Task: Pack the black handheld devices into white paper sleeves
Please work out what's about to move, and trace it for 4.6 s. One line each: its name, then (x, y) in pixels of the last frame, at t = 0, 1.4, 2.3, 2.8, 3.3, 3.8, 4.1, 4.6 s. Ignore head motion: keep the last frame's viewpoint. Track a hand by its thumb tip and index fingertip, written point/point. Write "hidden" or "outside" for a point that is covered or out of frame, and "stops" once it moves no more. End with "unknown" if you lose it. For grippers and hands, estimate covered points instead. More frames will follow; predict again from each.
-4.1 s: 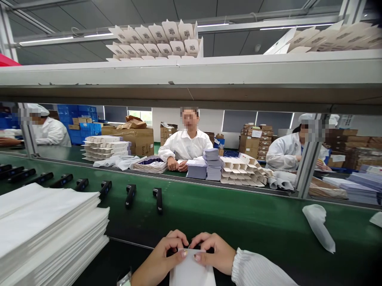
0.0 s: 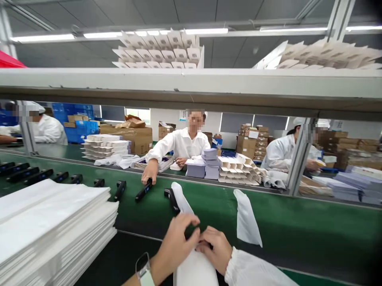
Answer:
black handheld device: (172, 200) (196, 193) hidden hidden hidden hidden hidden hidden
black handheld device: (120, 190) (120, 190) (120, 190) (120, 190) (120, 190) (120, 190) (178, 197) (202, 203)
white paper sleeve: (196, 272) (195, 244) (204, 221) (219, 206) stops
white paper sleeve: hidden hidden hidden (200, 241) (196, 250) (188, 251) (185, 253) (201, 262)
left hand: (199, 232)/(199, 229) (199, 235)/(197, 246) (193, 211)/(195, 205) (188, 246)/(188, 245) (198, 247)/(197, 239) (194, 232)/(192, 245) (195, 234)/(192, 245) (193, 223)/(192, 234)
right hand: (200, 246)/(197, 247) (194, 190)/(200, 178) (210, 197)/(206, 200) (198, 217)/(197, 205) (200, 237)/(196, 239) (188, 207)/(187, 209) (179, 204)/(179, 194) (202, 197)/(206, 185)

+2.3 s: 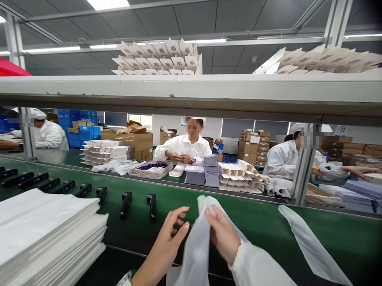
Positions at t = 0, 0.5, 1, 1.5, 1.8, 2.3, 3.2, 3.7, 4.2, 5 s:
black handheld device: (152, 206) (152, 206) (152, 206) (152, 206) (174, 206) (199, 216) (182, 257) hidden hidden hidden
black handheld device: hidden (118, 199) (118, 199) (118, 199) (118, 199) (118, 199) (118, 199) (118, 199) (118, 199) (190, 204)
white paper sleeve: (197, 242) (334, 246) stops
white paper sleeve: hidden (193, 264) (189, 276) (179, 277) (176, 280) outside (178, 263) (213, 223) (265, 237) (265, 237)
left hand: (189, 225)/(191, 217) (183, 266)/(183, 264) (193, 268)/(192, 258) (190, 249)/(186, 265) (190, 252)/(187, 264) (188, 239)/(186, 252) (182, 210)/(184, 207) (191, 267)/(185, 270) (191, 265)/(190, 261) (191, 258)/(184, 261)
right hand: (208, 209)/(204, 211) (195, 231)/(194, 217) (196, 254)/(191, 257) (185, 219)/(183, 221) (175, 215)/(176, 204) (198, 208)/(204, 194) (189, 225)/(189, 211) (204, 210)/(206, 198) (190, 261)/(193, 260) (188, 207)/(191, 194)

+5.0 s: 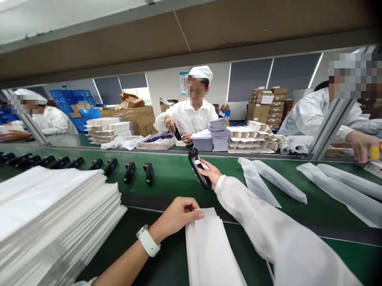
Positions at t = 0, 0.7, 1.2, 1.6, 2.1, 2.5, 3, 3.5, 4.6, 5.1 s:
black handheld device: (199, 168) (213, 243) hidden hidden hidden hidden hidden hidden hidden hidden
black handheld device: (148, 172) (148, 172) (148, 172) (148, 172) (148, 172) (192, 172) (214, 177) hidden hidden hidden
white paper sleeve: (212, 248) (213, 247) (218, 186) (229, 184) (229, 184) (229, 184) (229, 184) (229, 184) (229, 184) hidden
white paper sleeve: hidden hidden (211, 251) (210, 254) (207, 260) (210, 255) (213, 250) (219, 240) (328, 209) (328, 209)
white paper sleeve: hidden hidden hidden hidden hidden hidden hidden hidden (190, 269) (176, 282)
left hand: (205, 215)/(199, 217) (201, 182)/(200, 185) (207, 227)/(200, 222) (206, 221)/(204, 202) (206, 216)/(202, 222) (206, 211)/(206, 217) (208, 205)/(207, 213) (208, 177)/(209, 184) (205, 220)/(204, 207) (207, 224)/(202, 228)
right hand: (197, 171)/(200, 160) (208, 199)/(202, 209) (216, 168)/(216, 164) (211, 211)/(211, 212) (204, 186)/(203, 188) (194, 178)/(197, 165) (211, 164)/(211, 156) (225, 202)/(209, 223) (205, 215)/(205, 214) (201, 188)/(205, 194)

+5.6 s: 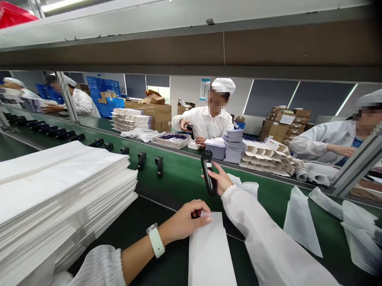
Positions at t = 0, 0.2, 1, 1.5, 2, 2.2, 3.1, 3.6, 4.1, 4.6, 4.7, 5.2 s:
black handheld device: (208, 172) (218, 182) hidden hidden hidden hidden hidden hidden hidden hidden hidden hidden
black handheld device: (159, 165) (159, 165) (159, 165) (159, 165) (159, 165) (159, 165) (219, 183) hidden hidden hidden hidden hidden
white paper sleeve: (209, 250) (213, 255) (238, 200) outside stops
white paper sleeve: hidden hidden (210, 259) (211, 260) (208, 266) (208, 266) (217, 261) (231, 259) (253, 206) outside stops
left hand: (212, 218)/(210, 219) (212, 213)/(209, 216) (212, 235)/(207, 228) (211, 228)/(213, 209) (215, 241)/(212, 235) (216, 239)/(211, 239) (215, 219)/(212, 222) (216, 197)/(215, 198) (210, 223)/(202, 225) (213, 225)/(211, 219) (214, 225)/(211, 224) (212, 216)/(206, 226)
right hand: (206, 172)/(212, 163) (217, 179)/(219, 166) (245, 167)/(242, 168) (211, 220)/(211, 220) (220, 232)/(223, 235) (225, 230)/(222, 231) (219, 179)/(223, 164) (224, 204)/(217, 211) (235, 188)/(234, 182) (213, 217)/(212, 218) (214, 216)/(216, 222) (216, 199)/(216, 213)

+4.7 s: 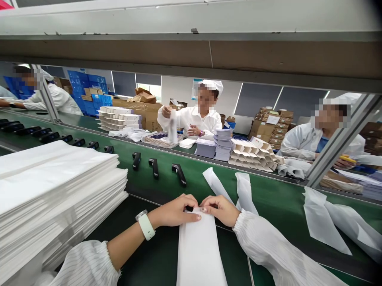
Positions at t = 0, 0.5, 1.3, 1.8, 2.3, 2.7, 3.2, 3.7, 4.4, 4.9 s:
black handheld device: (179, 174) (179, 174) (208, 181) hidden hidden hidden hidden hidden hidden hidden
black handheld device: (136, 160) (136, 160) (136, 160) (136, 160) (136, 160) (136, 160) (136, 160) (136, 160) (136, 160) (181, 183)
white paper sleeve: (200, 248) (199, 250) (201, 249) (208, 238) (224, 189) (241, 196) (263, 196) stops
white paper sleeve: hidden hidden hidden (215, 253) (256, 273) (256, 273) (245, 258) (226, 250) (197, 257) (203, 243)
left hand: (201, 217)/(199, 217) (200, 210)/(195, 219) (203, 210)/(198, 215) (204, 186)/(200, 194) (221, 227)/(204, 188) (264, 271)/(244, 232) (250, 241)/(249, 230) (215, 215)/(213, 208) (213, 217)/(201, 224) (212, 208)/(208, 214)
right hand: (202, 210)/(204, 216) (204, 194)/(204, 208) (211, 179)/(215, 162) (208, 190)/(203, 206) (235, 158)/(225, 166) (246, 171)/(245, 173) (244, 227)/(232, 214) (218, 212)/(217, 210) (217, 221)/(217, 228) unknown

